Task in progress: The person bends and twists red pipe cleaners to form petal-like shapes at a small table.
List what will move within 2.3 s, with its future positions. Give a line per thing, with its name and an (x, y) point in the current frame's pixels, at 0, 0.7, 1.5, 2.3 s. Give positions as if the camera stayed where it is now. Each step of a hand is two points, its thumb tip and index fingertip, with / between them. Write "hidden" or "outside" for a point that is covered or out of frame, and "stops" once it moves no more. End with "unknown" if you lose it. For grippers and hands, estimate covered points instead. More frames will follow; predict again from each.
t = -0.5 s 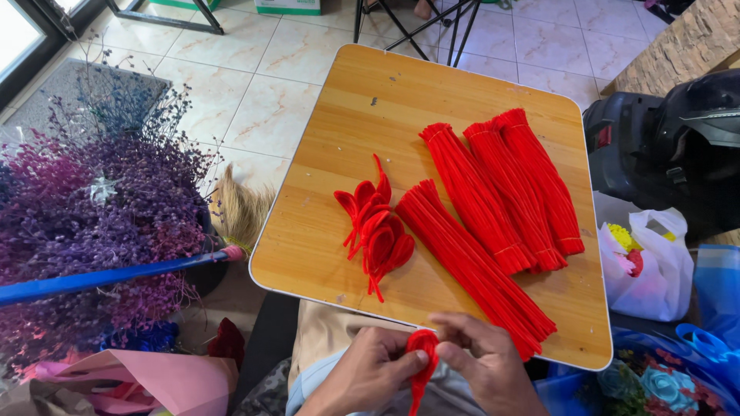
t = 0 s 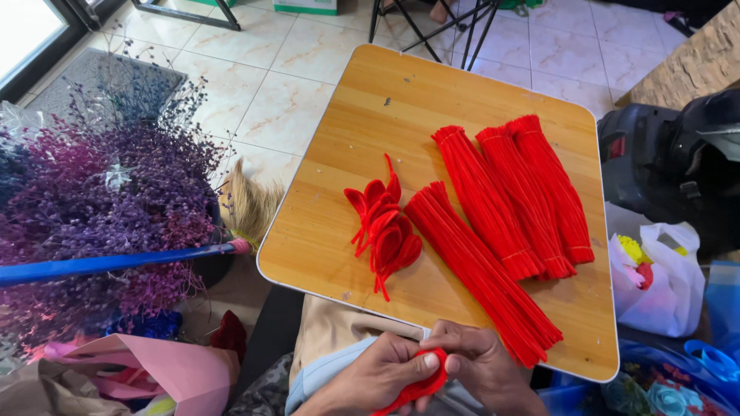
red pipe cleaner petal: (428, 373) (412, 332) (399, 261) hidden
pile of red pipe cleaner petals: (383, 228) (383, 228) (383, 228) (379, 192)
left hand: (445, 358)/(430, 395) (418, 322)/(429, 313) (413, 248)/(397, 204) (418, 280)/(408, 229)
right hand: (448, 366)/(423, 348) (417, 346)/(417, 363) (536, 305)/(536, 310) (473, 308)/(494, 274)

